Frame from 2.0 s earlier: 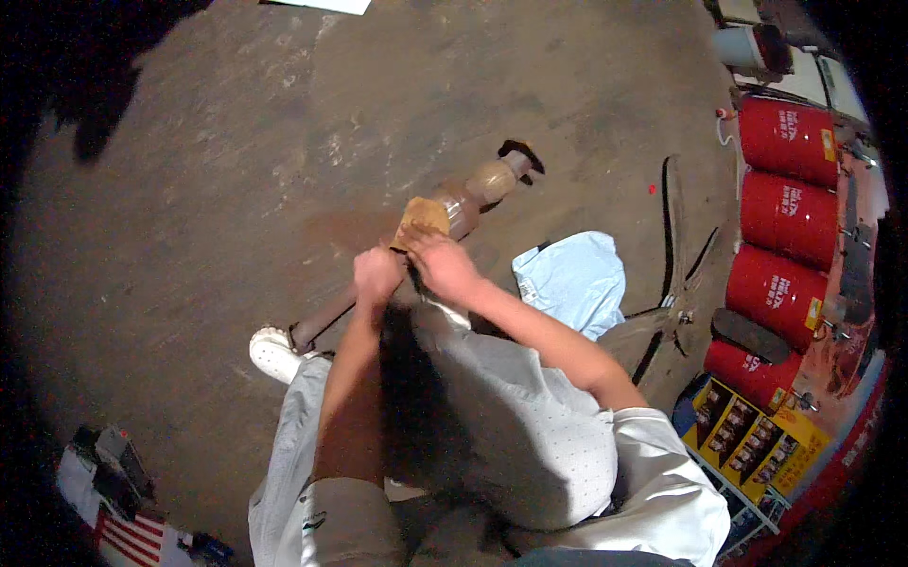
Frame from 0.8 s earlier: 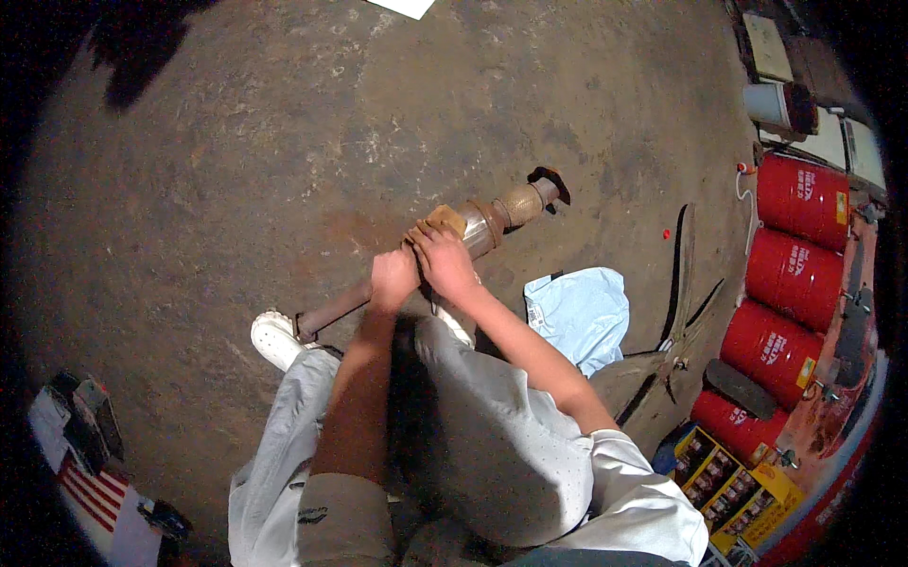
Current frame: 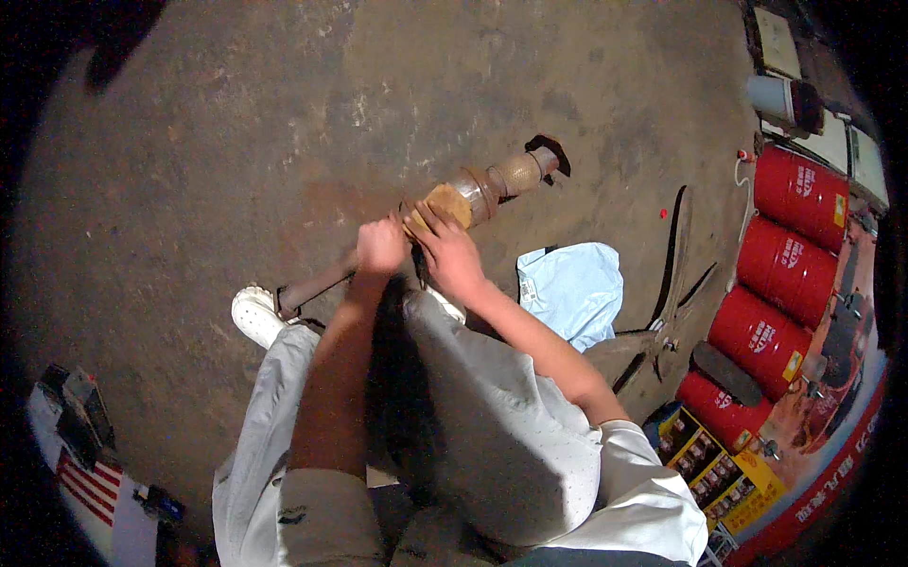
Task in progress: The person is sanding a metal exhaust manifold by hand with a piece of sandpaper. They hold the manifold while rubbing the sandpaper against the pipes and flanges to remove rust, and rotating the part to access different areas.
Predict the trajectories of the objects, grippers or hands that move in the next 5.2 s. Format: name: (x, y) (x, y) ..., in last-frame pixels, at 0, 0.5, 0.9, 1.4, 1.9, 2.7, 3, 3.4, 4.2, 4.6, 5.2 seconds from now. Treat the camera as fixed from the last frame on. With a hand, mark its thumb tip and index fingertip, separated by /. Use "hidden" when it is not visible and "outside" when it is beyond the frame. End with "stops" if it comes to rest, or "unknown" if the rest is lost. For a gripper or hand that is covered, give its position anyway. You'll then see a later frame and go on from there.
rusty metal exhaust manifold pipe: (420, 232) (418, 232) (422, 220) (422, 206) (419, 218) (424, 218) (425, 218) (431, 213) (416, 221) (430, 222) (426, 224)
piece of sandpaper: (441, 208) (443, 207) (450, 204) (467, 169) (439, 174) (395, 223) (398, 217) (405, 220) (394, 228) (401, 221) (400, 221)
left hand: (396, 232)/(391, 222) (403, 233)/(393, 223) (413, 253)/(399, 203) (402, 258)/(387, 204) (377, 254)/(363, 221) (351, 274)/(338, 262) (353, 267)/(341, 258) (350, 273)/(339, 264) (348, 278)/(338, 267) (350, 273)/(343, 266) (344, 272)/(342, 269)
right hand: (421, 245)/(411, 222) (428, 242)/(417, 223) (433, 234)/(425, 221) (491, 208)/(462, 179) (436, 187)/(430, 171) (375, 249)/(374, 232) (372, 236)/(375, 228) (385, 238)/(389, 228) (401, 250)/(393, 229) (398, 237)/(398, 226) (385, 248)/(382, 235)

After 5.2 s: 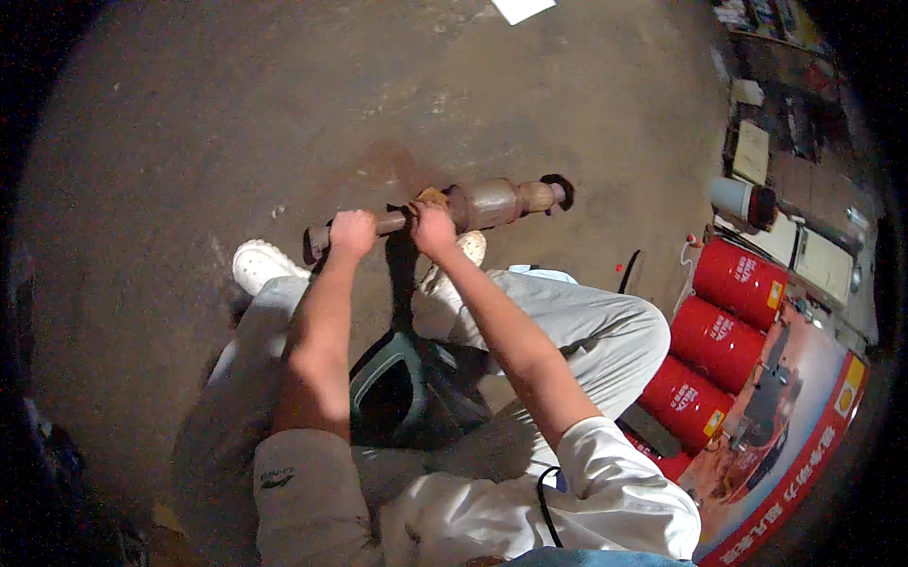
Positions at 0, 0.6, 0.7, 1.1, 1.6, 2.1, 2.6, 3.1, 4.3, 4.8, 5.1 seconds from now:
rusty metal exhaust manifold pipe: (444, 211) (435, 213) (441, 212) (437, 214) (432, 215) (435, 215) (424, 216) (436, 204) stops
piece of sandpaper: (430, 200) (408, 211) (409, 202) (399, 203) (397, 207) (405, 214) (453, 173) (400, 209) (376, 227) (403, 207) (372, 225)
left hand: (362, 231)/(360, 229) (364, 232)/(360, 228) (366, 231)/(362, 226) (363, 231)/(359, 229) (363, 230)/(358, 228) (366, 232)/(364, 226) (375, 242)/(363, 211) (325, 239)/(311, 219) (349, 254)/(339, 234) stops
right hand: (411, 218)/(410, 208) (396, 233)/(392, 209) (394, 228)/(390, 205) (387, 230)/(382, 207) (384, 231)/(382, 208) (395, 236)/(389, 213) (453, 182)/(454, 168) (391, 232)/(395, 205) (389, 260)/(374, 239) (403, 242)/(389, 218) (388, 255)/(376, 230)

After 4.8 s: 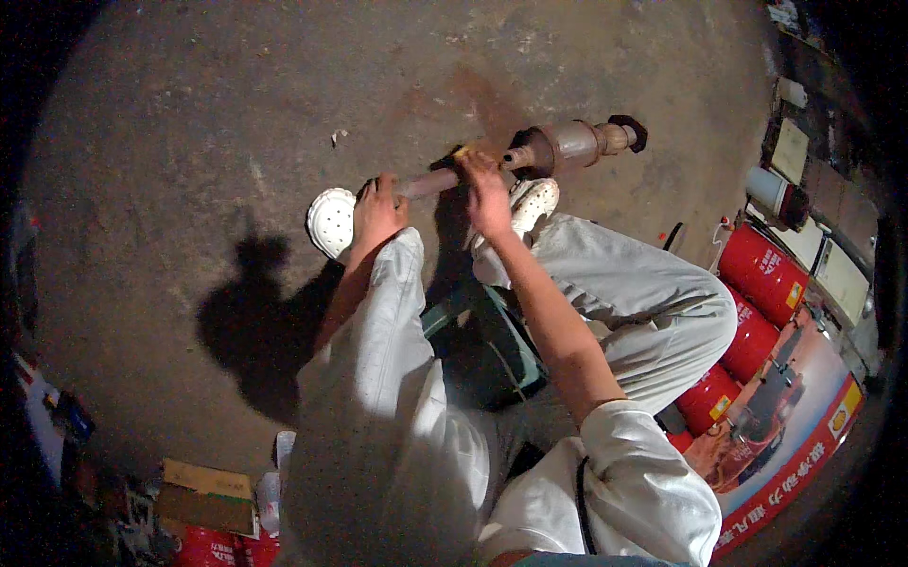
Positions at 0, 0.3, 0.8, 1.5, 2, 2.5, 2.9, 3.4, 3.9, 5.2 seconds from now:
piece of sandpaper: (474, 155) (435, 170) (487, 157) (419, 177) (503, 163) (454, 170) (433, 176) (422, 181) (425, 177) (474, 153)
left hand: (405, 199)/(394, 177) (404, 196)/(395, 174) (403, 197)/(393, 177) (398, 198)/(389, 179) (405, 196)/(395, 177) (404, 196)/(395, 177) (404, 197)/(392, 177) (405, 204)/(388, 182) (418, 222)/(395, 169) (403, 199)/(391, 171)
right hand: (468, 193)/(457, 164) (449, 204)/(439, 175) (463, 192)/(460, 163) (438, 214)/(426, 185) (488, 202)/(485, 174) (457, 213)/(454, 175) (442, 213)/(437, 176) (444, 215)/(432, 182) (433, 211)/(424, 181) (471, 195)/(475, 157)

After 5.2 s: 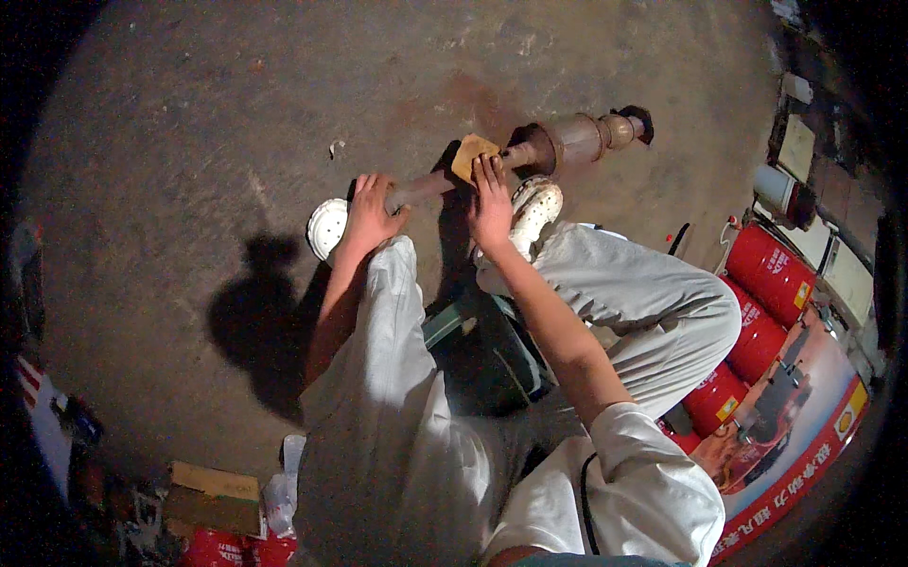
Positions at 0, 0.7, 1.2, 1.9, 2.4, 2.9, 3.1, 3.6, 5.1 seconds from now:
rusty metal exhaust manifold pipe: (506, 157) (509, 137) (513, 137) (507, 139) (510, 137) (498, 141) (499, 139) (504, 141) (498, 136)
piece of sandpaper: (475, 159) (428, 165) (453, 144) (466, 145) (470, 129) (474, 129) (446, 138) (446, 159) (422, 157)
left hand: (406, 206)/(393, 178) (385, 170)/(381, 161) (381, 169)/(378, 161) (384, 170)/(381, 163) (381, 170)/(379, 165) (383, 171)/(381, 163) (382, 171)/(378, 164) (383, 170)/(380, 163) (380, 163)/(375, 158)
right hand: (473, 200)/(477, 162) (462, 198)/(446, 163) (477, 174)/(463, 143) (466, 188)/(464, 156) (469, 145)/(472, 144) (494, 142)/(503, 130) (460, 170)/(463, 154) (460, 157)/(469, 147) (454, 180)/(433, 152)

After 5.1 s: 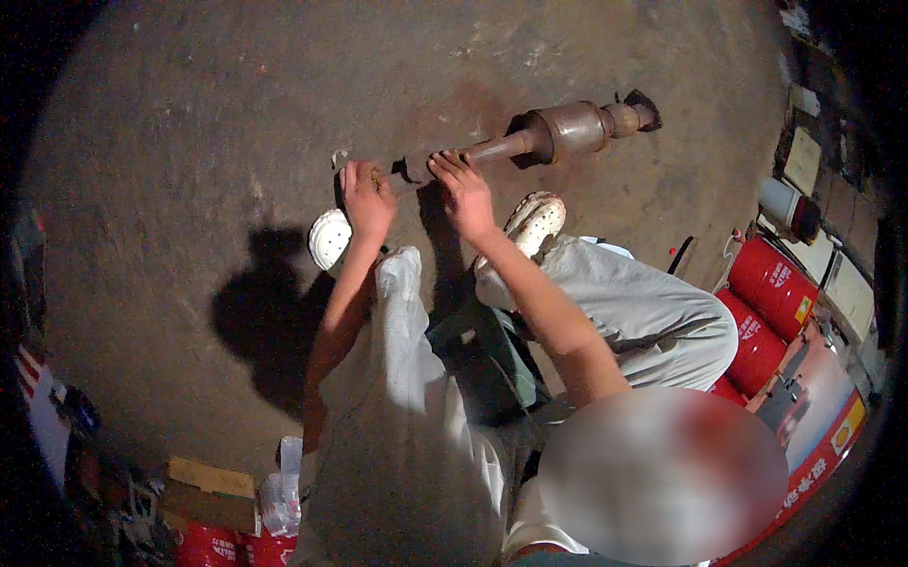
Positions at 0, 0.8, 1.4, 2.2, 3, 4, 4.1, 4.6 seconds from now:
rusty metal exhaust manifold pipe: (499, 147) (502, 144) (498, 150) (503, 151) (503, 150) (510, 139) (499, 131) (504, 122)
piece of sandpaper: (423, 167) (433, 161) (498, 135) (445, 159) (444, 160) (461, 160) (507, 144) (526, 136)
left hand: (380, 173)/(375, 168) (375, 173)/(373, 168) (377, 171)/(372, 169) (376, 171)/(375, 173) (372, 175)/(376, 174) (381, 156)/(380, 161) (375, 150)/(372, 155) (394, 150)/(381, 145)
right hand: (455, 191)/(433, 162) (458, 190)/(444, 158) (521, 151)/(511, 127) (454, 190)/(449, 164) (462, 184)/(453, 158) (495, 178)/(482, 150) (526, 159)/(518, 135) (526, 170)/(531, 143)

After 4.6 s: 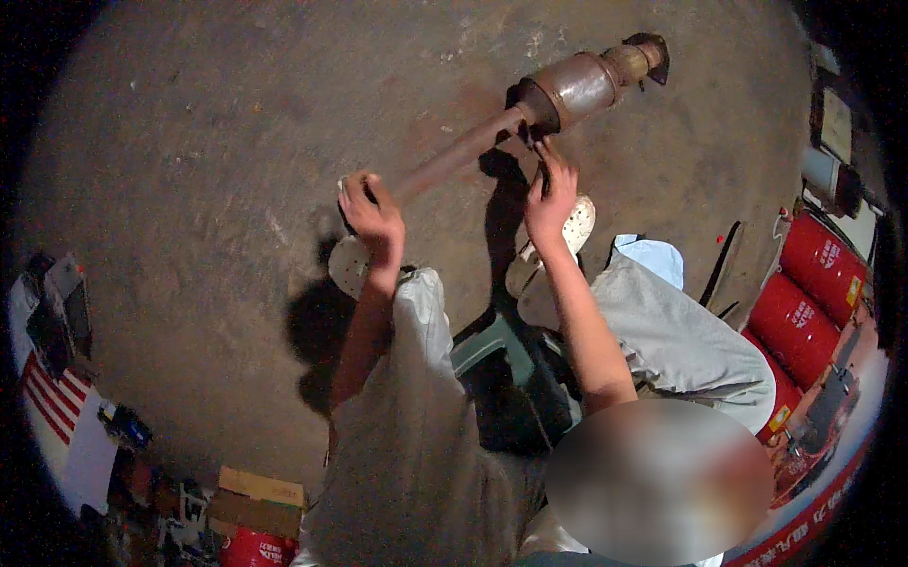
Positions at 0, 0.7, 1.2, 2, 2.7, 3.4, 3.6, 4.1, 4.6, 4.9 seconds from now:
rusty metal exhaust manifold pipe: (502, 123) (501, 122) (495, 118) (487, 99) (484, 91) (458, 98) stops
piece of sandpaper: (531, 136) (472, 116) (405, 157) (418, 128) (434, 101) (379, 126) (376, 132) (357, 147) (353, 157) (352, 153)
left hand: (381, 176)/(367, 172) (402, 187)/(366, 160) (380, 170)/(372, 162) (359, 153)/(362, 158) (350, 150)/(354, 157) (328, 166)/(324, 156) (347, 169)/(337, 157) (357, 164)/(338, 152) stops
right hand: (537, 177)/(537, 145) (491, 158)/(476, 117) (431, 192)/(407, 161) (456, 162)/(430, 132) (453, 135)/(435, 112) (405, 148)/(388, 129) (403, 156)/(387, 135) (388, 170)/(363, 151) (394, 188)/(360, 164) (384, 181)/(359, 156)

